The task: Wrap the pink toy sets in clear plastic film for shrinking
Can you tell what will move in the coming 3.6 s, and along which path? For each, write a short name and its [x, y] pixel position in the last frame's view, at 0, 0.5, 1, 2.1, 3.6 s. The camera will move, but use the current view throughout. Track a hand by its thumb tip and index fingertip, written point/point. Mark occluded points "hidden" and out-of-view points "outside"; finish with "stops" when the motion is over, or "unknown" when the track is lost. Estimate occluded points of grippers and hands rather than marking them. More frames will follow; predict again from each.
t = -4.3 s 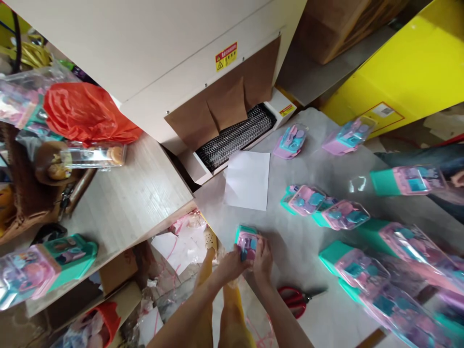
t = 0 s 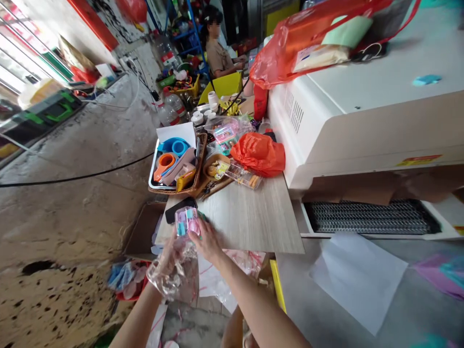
pink and teal toy set in loose clear film: [186, 221] [316, 322] outside outside outside
right hand: [191, 231]/[197, 219] outside/[331, 337] outside outside outside

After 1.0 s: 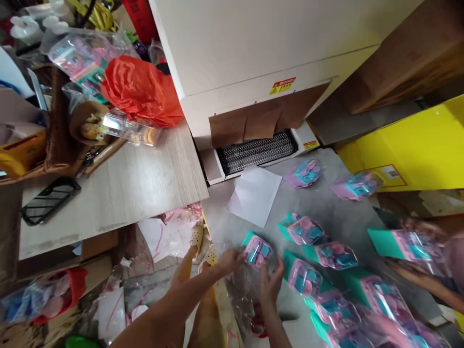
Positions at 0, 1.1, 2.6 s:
pink and teal toy set in loose clear film: [257, 250] [251, 253] [277, 247]
pink and teal toy set: [302, 276] [302, 273] [290, 271]
left hand: [243, 254]/[244, 250] [248, 271]/[241, 245] [276, 264]/[269, 244]
right hand: [265, 261]/[277, 253] [307, 275]/[321, 274] [299, 275]/[308, 270]

